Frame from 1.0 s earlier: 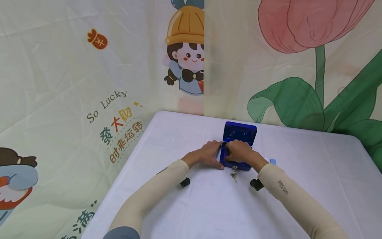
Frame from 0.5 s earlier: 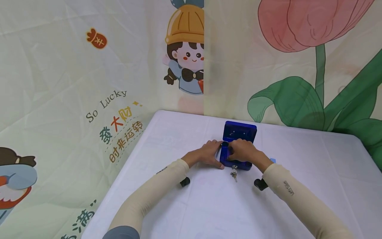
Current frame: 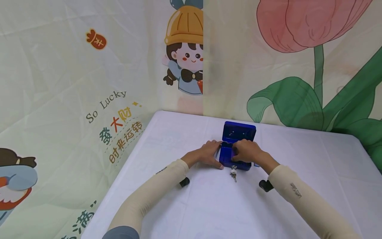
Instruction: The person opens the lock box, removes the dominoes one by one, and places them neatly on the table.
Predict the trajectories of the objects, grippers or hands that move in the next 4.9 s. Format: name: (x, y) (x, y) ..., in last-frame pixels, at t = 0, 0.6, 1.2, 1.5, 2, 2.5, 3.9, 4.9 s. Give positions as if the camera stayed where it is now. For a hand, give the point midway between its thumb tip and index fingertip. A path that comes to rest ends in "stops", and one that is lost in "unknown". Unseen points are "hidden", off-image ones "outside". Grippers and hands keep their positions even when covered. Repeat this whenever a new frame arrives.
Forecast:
purple domino: hidden hidden hidden hidden (253, 154) (257, 155) (276, 160) (280, 163)
right hand: (221, 154) (228, 156) (232, 155) (235, 155) (240, 156) (245, 156) (263, 163) (267, 165)

